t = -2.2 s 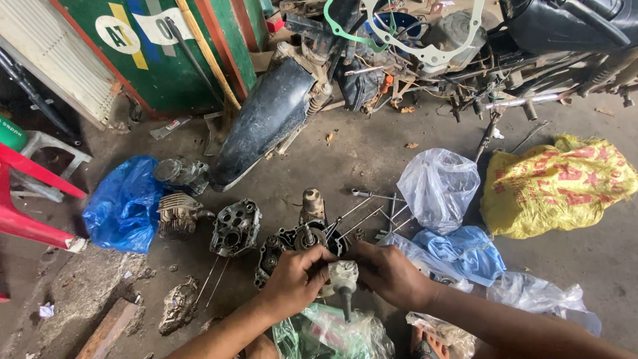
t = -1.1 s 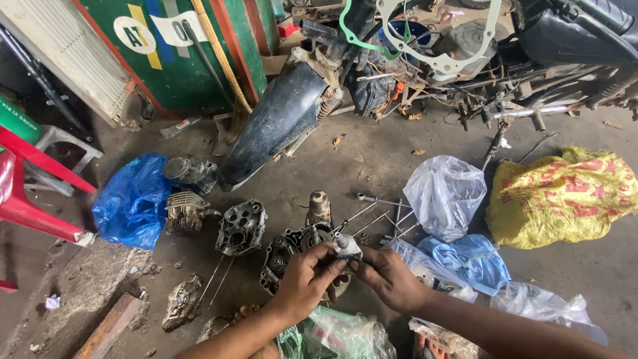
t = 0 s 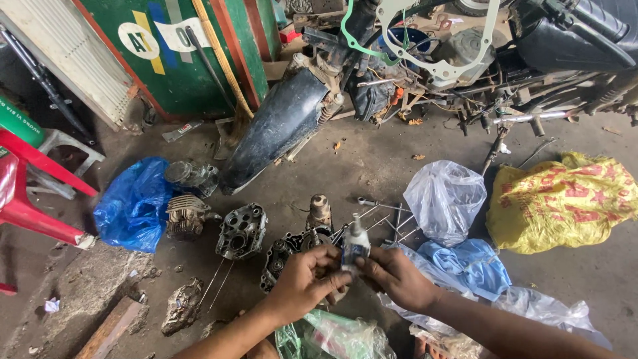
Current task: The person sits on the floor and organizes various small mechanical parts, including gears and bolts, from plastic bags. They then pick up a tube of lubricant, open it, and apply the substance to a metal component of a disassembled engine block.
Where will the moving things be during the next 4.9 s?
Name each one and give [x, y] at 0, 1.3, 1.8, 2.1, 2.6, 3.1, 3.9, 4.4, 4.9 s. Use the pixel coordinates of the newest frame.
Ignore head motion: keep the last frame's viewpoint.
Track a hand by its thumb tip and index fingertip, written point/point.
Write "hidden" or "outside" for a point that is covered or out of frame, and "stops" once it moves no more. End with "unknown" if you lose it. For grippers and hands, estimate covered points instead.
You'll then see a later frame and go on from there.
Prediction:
small sealant tube with nozzle: [355, 246] [354, 250] [364, 264] [361, 261] [358, 263] [350, 264] [347, 269] [350, 267] [349, 255]
left hand: [346, 274]/[347, 272] [339, 270]/[341, 250] [340, 276]/[340, 259] [341, 270]/[340, 257] [343, 269]/[339, 265] stops
right hand: [360, 263]/[364, 278] [349, 266]/[350, 268] [353, 277]/[355, 277] [357, 281]/[356, 272] [360, 285]/[354, 272] [358, 281]/[356, 266] [354, 285]/[352, 278] [353, 283]/[348, 278] [354, 272]/[356, 264]

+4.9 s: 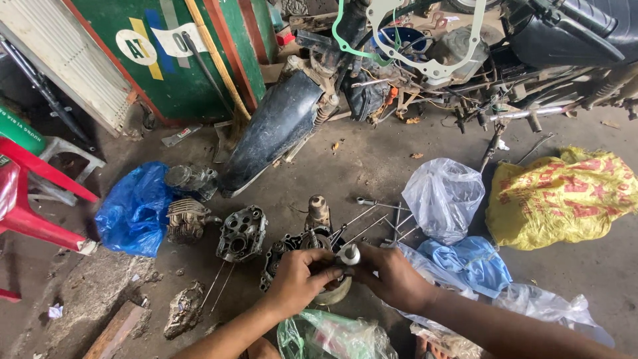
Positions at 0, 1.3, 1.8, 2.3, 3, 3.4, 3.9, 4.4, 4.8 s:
small sealant tube with nozzle: [348, 255] [351, 260] [350, 269] [350, 269] [346, 271] [347, 275] [349, 269] stops
right hand: [353, 273]/[354, 265] [356, 274]/[351, 269] [359, 281]/[352, 276] [364, 292]/[361, 275] [361, 291]/[357, 278] [356, 291]/[355, 282] [359, 282]/[360, 278] [359, 282]/[357, 278] [359, 282]/[354, 276]

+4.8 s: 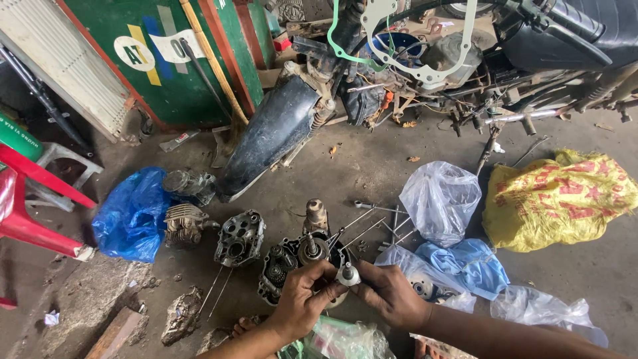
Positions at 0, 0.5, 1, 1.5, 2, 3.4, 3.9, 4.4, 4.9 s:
small sealant tube with nozzle: [348, 275] [348, 274] [346, 249] [321, 170] [294, 182] [367, 178] [448, 250] [447, 295] outside
translucent plastic bag with round metal gear: [427, 281] [427, 281] [427, 281] [427, 281] [427, 281] [427, 281] [427, 281] [427, 281] [470, 225]
left hand: [345, 284]/[343, 282] [345, 282]/[341, 280] [342, 263]/[340, 258] [274, 227]/[283, 216] [234, 252]/[237, 251] [231, 297]/[234, 296] unknown
right hand: [356, 287]/[352, 281] [357, 287]/[355, 281] [356, 261]/[353, 252] [329, 177]/[334, 173] [303, 181]/[302, 176] [369, 166]/[362, 171] [445, 231]/[441, 236] [440, 292]/[442, 296] outside

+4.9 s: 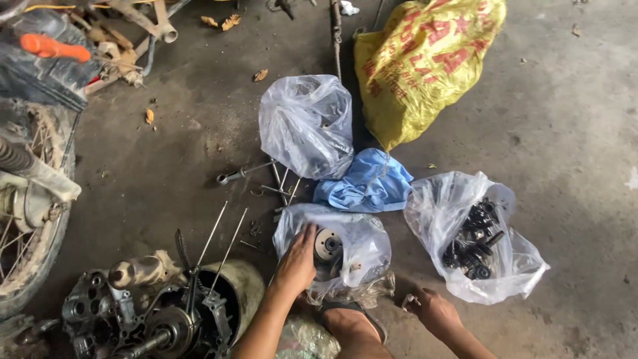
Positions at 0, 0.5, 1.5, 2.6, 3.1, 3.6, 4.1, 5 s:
translucent plastic bag of dark small parts: [306, 126] [306, 126] [295, 137] [329, 172] [333, 173] stops
translucent plastic bag with round metal gear: [334, 248] [327, 251] [320, 243] [343, 246] stops
left hand: [305, 255]/[310, 223] [296, 279]/[290, 257] [299, 246]/[290, 228] [293, 227]/[294, 224] [317, 214]/[319, 205] [309, 212]/[312, 207] [319, 199]/[324, 175] [315, 195]/[322, 181]
right hand: [407, 304]/[411, 292] [350, 292]/[343, 254] [323, 179]/[323, 175] [363, 185]/[381, 167] [331, 172]/[322, 164] [329, 155]/[332, 154] [338, 168]/[338, 162] [347, 184]/[343, 174]

